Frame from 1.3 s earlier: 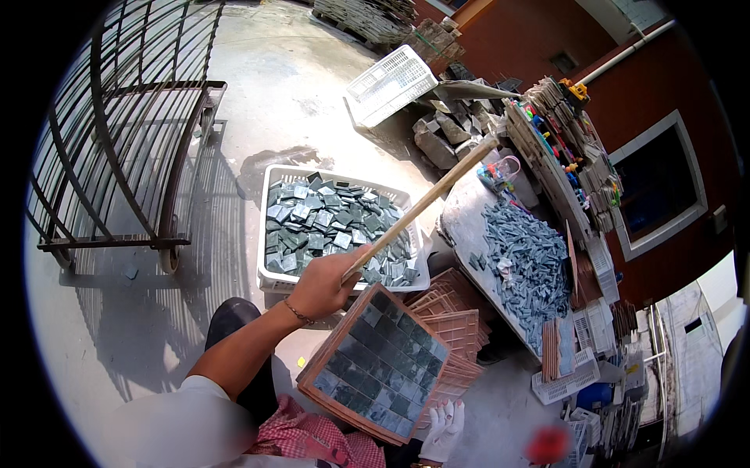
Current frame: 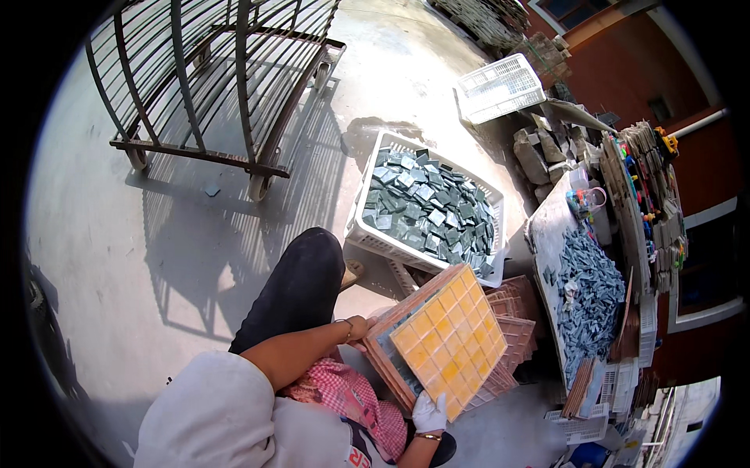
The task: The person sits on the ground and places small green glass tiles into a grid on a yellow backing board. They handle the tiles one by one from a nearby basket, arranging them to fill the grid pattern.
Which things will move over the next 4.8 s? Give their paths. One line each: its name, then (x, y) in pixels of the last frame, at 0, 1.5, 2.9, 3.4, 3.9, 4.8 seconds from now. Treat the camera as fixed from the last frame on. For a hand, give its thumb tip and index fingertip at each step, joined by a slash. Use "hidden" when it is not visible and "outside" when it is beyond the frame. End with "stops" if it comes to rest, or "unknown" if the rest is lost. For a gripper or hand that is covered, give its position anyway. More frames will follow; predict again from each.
black smartphone: hidden hidden hidden outside (391, 434) (400, 435)
left hand: (375, 316)/(376, 338) outside outside (396, 464)/(399, 463) (387, 412)/(395, 434) (412, 423)/(411, 436)
right hand: (444, 395)/(435, 386) outside outside outside (398, 463)/(366, 421) (402, 465)/(370, 419)

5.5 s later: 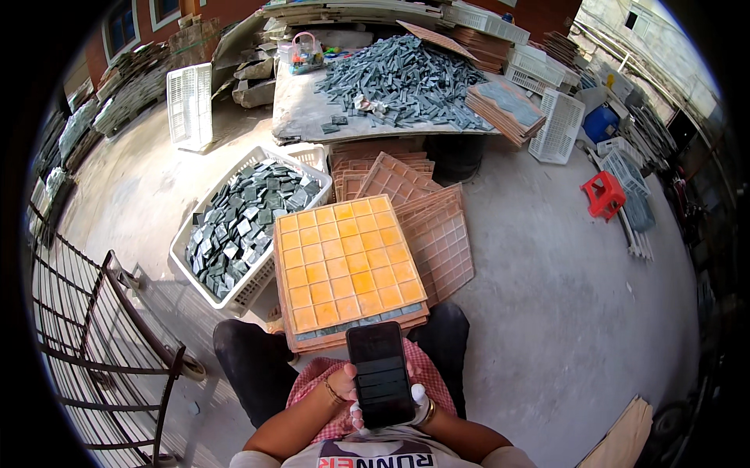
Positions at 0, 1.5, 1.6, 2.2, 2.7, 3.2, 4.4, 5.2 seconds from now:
black smartphone: (381, 374) (440, 457) (444, 459) (464, 453) hidden hidden hidden hidden
left hand: (342, 366)/(409, 368) (428, 429)/(427, 417) (433, 431)/(432, 418) (459, 442)/(455, 436) (461, 455)/(456, 450) (461, 440)/(459, 431) (282, 257)/(285, 259) (284, 245)/(283, 247)
right hand: (416, 375)/(353, 388) outside/(441, 460) outside/(445, 464) outside/(469, 453) outside/(462, 446) (454, 436)/(465, 420) (294, 227)/(290, 210) (241, 224)/(223, 231)

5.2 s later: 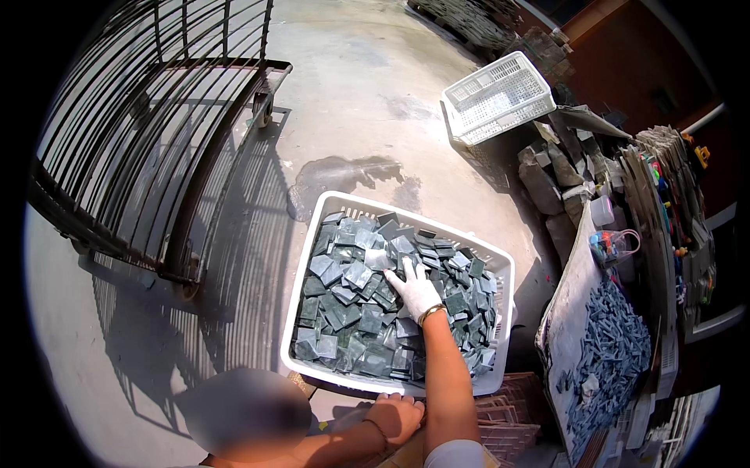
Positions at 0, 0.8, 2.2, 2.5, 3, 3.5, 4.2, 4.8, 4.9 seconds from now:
handful of green tiles: (404, 271) (405, 266) outside stops
handful of green tiles: hidden hidden hidden hidden (367, 270) (359, 283) outside outside outside
left hand: (417, 425)/(412, 412) (406, 420)/(402, 414) (413, 376)/(407, 370) (423, 374)/(420, 369) (432, 376)/(428, 371) (432, 374)/(428, 371) (434, 382)/(434, 371) (434, 381)/(432, 373) (440, 382)/(438, 376)
right hand: (407, 293)/(388, 271) (398, 286)/(395, 256) (422, 431)/(443, 398) (335, 345)/(344, 287) (355, 311)/(353, 264) (357, 310)/(356, 277) outside/(441, 463) (338, 354)/(373, 323) (335, 349)/(375, 317)

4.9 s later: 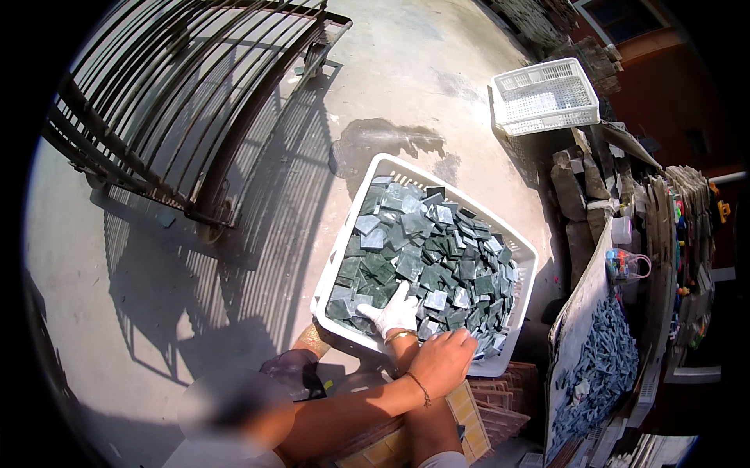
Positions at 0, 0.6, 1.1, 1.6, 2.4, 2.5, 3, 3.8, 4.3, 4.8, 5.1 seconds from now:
handful of green tiles: hidden (363, 301) (368, 299) (469, 350) (448, 439) (448, 439) (448, 439) (448, 439) (448, 439) hidden hidden
handful of green tiles: hidden hidden hidden hidden hidden (360, 298) (346, 275) (378, 290) (493, 383) (451, 444) (449, 442)
left hand: (468, 355)/(468, 348) (476, 361)/(476, 355) (481, 360)/(481, 355) (463, 317)/(463, 313) (477, 336)/(479, 333) (467, 331)/(469, 327) (481, 336)/(483, 331) (473, 330)/(475, 326) (441, 299)/(442, 296) (389, 454)/(434, 428) (415, 441)/(443, 430)
right hand: (361, 309)/(405, 283) (348, 311)/(368, 290) (357, 304)/(375, 286) (466, 341)/(470, 327) (367, 332)/(388, 312) (345, 307)/(373, 284) (332, 287)/(358, 266) (370, 286)/(383, 269) (502, 383)/(507, 362) (436, 459)/(461, 450) (420, 450)/(457, 448)

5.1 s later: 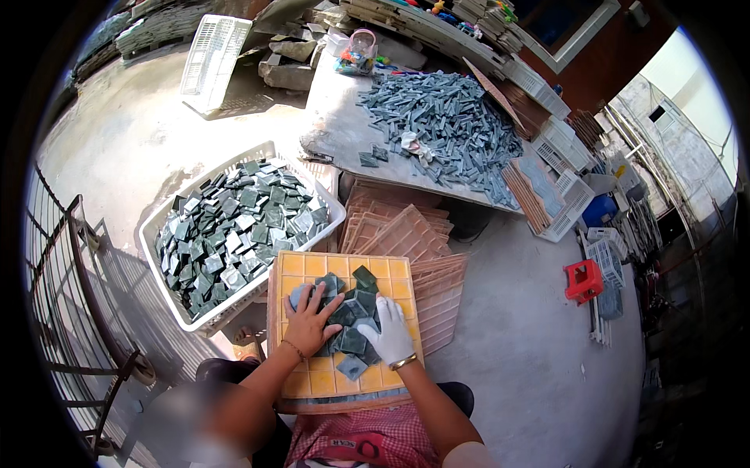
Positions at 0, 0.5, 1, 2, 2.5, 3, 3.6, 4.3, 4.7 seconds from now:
green square tile: hidden hidden hidden hidden hidden (354, 364) (302, 379) hidden hidden
left hand: (340, 327)/(341, 297) (328, 315)/(326, 308) (332, 357)/(330, 339) (344, 385)/(332, 362) (346, 383)/(334, 361) (277, 368)/(272, 358) (291, 381)/(289, 363) (317, 379)/(316, 372) (313, 380)/(312, 368)
right hand: (360, 327)/(381, 293) (387, 305)/(394, 288) (358, 356)/(367, 342) (408, 365)/(411, 356) (374, 356)/(389, 336) (369, 358)/(365, 352) (313, 377)/(308, 366) (362, 369)/(363, 357) (342, 366)/(339, 360)

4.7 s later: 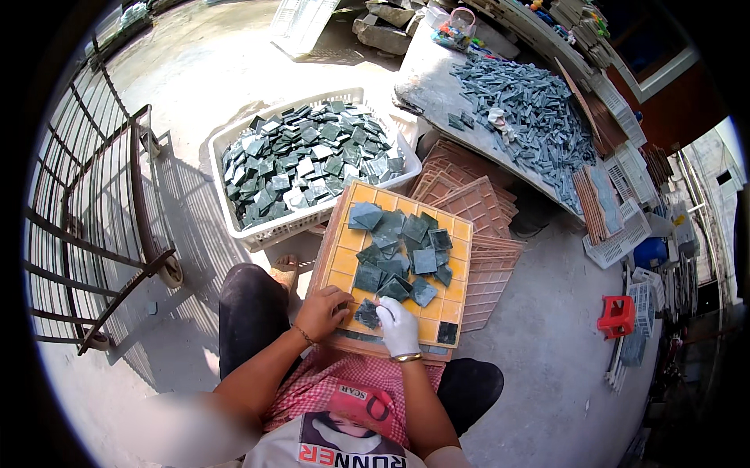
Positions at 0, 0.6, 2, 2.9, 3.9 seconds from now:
green square tile: hidden hidden (358, 316) (358, 316) (339, 311)
green square tile: (395, 290) (395, 290) (389, 313) (382, 320) (358, 316)
left hand: (347, 314)/(350, 301) (361, 294)/(370, 266) (347, 329)/(360, 302) (347, 326)/(358, 303) (339, 310)/(340, 305)
right hand: (380, 308)/(378, 303) (391, 306)/(408, 284) (393, 311)/(392, 302) (384, 321)/(389, 306) (364, 313)/(368, 299)

